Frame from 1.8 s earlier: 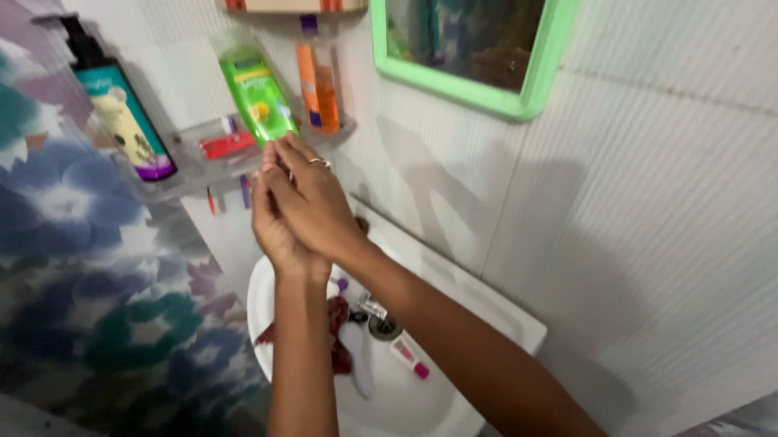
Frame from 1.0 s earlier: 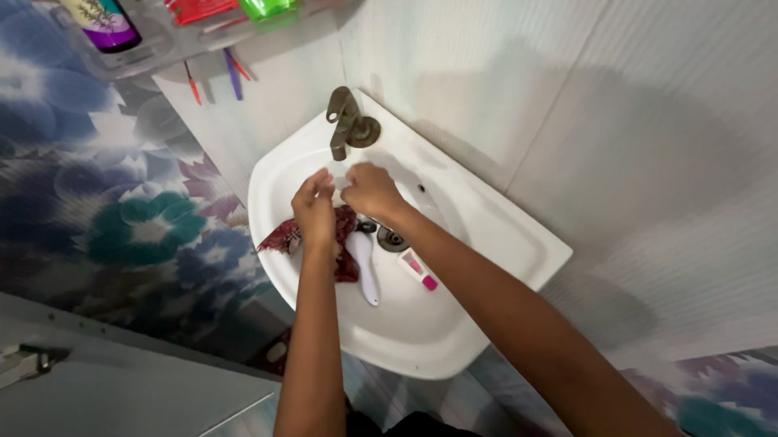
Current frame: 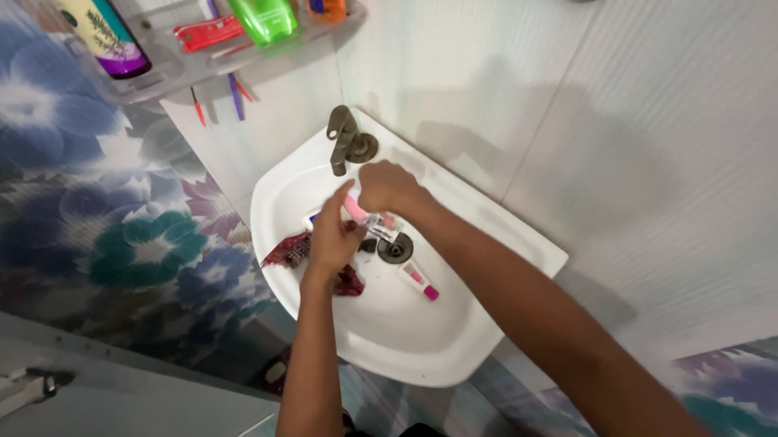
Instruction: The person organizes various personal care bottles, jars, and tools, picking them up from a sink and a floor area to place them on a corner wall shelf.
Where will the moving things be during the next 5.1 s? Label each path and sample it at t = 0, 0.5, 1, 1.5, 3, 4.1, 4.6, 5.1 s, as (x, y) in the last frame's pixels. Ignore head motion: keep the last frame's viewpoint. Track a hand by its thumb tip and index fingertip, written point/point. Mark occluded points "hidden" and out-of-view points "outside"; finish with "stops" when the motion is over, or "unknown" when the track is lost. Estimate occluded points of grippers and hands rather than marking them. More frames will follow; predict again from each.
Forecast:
white face brush with pink head: (357, 202) (311, 82) outside outside outside outside outside hidden
left hand: (363, 228)/(351, 185) (344, 134)/(323, 142) outside outside outside outside outside outside
right hand: (371, 202)/(375, 200) (307, 108)/(310, 89) outside outside outside outside outside outside

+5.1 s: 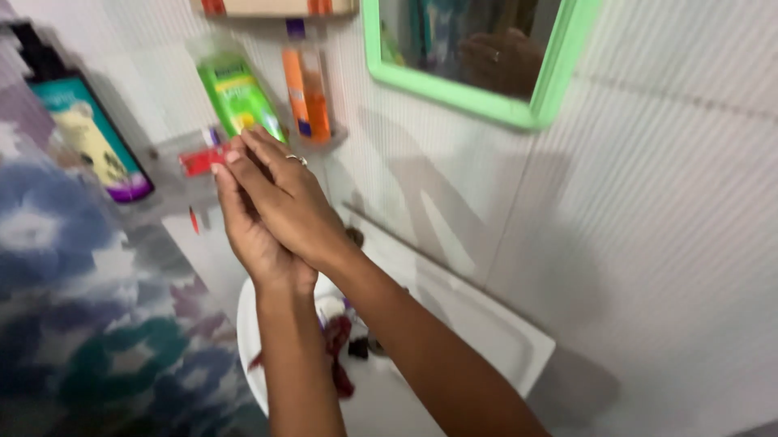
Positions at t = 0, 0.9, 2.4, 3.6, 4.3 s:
white bottle with purple cap: (332, 308) (332, 308) (323, 314) (234, 119) outside
left hand: (218, 170)/(250, 127) (298, 294)/(305, 276) (306, 313)/(299, 301) (281, 182)/(242, 136) outside
right hand: (237, 159)/(243, 136) (311, 294)/(306, 286) (317, 306)/(339, 278) (257, 168)/(275, 82) outside

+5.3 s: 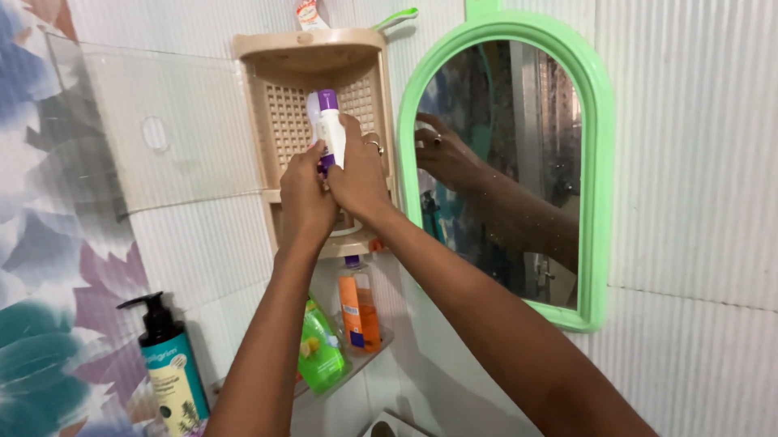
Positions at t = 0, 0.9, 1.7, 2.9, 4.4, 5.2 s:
white bottle with purple cap: (331, 136) (343, 141) (353, 145) hidden hidden hidden
left hand: (330, 170)/(321, 140) (363, 209)/(352, 180) (365, 208)/(345, 162) (330, 397)/(359, 360) outside outside
right hand: (341, 167)/(345, 112) (358, 168)/(361, 140) (358, 178)/(359, 159) (348, 378)/(338, 351) outside outside

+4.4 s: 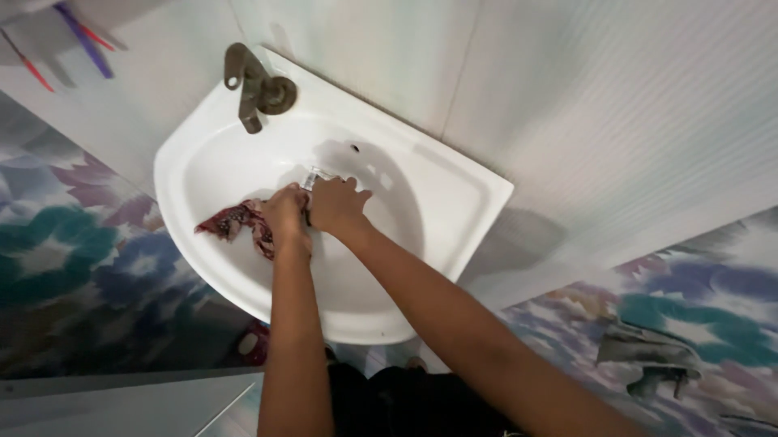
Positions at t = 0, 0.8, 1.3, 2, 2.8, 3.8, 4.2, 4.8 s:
small white tube with pink cap: hidden (329, 211) (229, 74) outside hidden outside hidden hidden
left hand: (298, 189)/(301, 184) (296, 187)/(306, 188) (248, 91)/(228, 71) outside unknown
right hand: (314, 211)/(324, 199) (313, 198)/(325, 189) (226, 70)/(249, 60) outside unknown

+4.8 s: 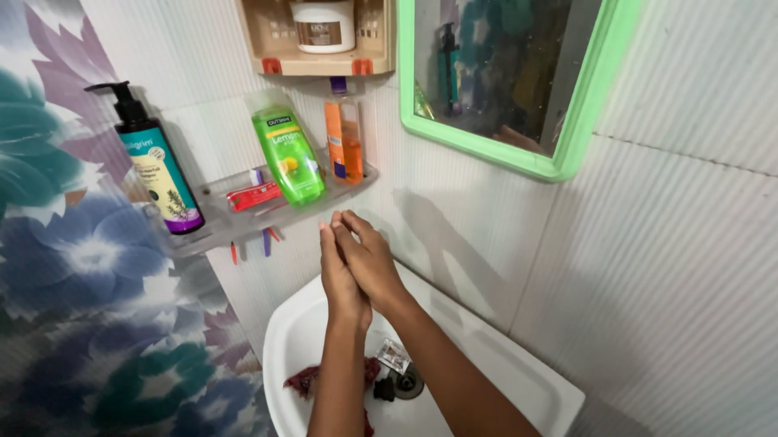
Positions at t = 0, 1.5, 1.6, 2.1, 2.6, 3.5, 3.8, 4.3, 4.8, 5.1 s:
green lemon face wash bottle: (287, 151) (264, 100) (257, 93) outside outside outside outside outside outside outside
left hand: (321, 231)/(343, 214) (283, 126)/(260, 126) (277, 117)/(254, 118) outside outside outside outside outside outside outside
right hand: (339, 225)/(337, 219) (287, 149)/(289, 102) (284, 154)/(289, 96) (269, 18)/outside outside outside outside outside outside outside

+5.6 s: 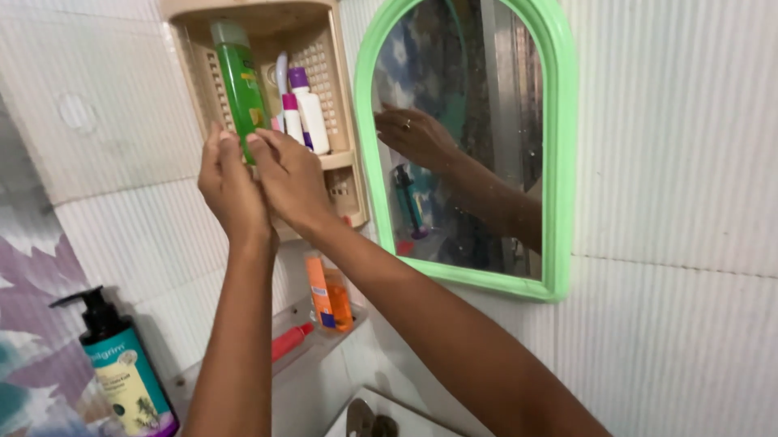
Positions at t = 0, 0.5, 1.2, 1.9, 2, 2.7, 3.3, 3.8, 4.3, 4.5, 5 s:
small silver sachet: hidden outside outside outside outside outside outside (318, 323) (309, 333) (306, 336) (310, 345)
orange liquid bottle with purple cap: (328, 291) (328, 291) (328, 291) (328, 291) (328, 291) (328, 291) (328, 291) (328, 291) (321, 291) (318, 293) (329, 311)
left hand: (225, 136)/(221, 119) (246, 276)/(281, 234) outside outside outside outside (329, 427)/(345, 436) (316, 340)/(320, 322) (314, 344)/(320, 333) (313, 343)/(318, 330) (327, 406)/(329, 382)
right hand: (255, 140)/(254, 132) (270, 276)/(270, 251) outside outside outside outside outside/(340, 428) (329, 334)/(337, 326) (326, 343)/(330, 343) (325, 346)/(329, 341) (348, 398)/(350, 390)

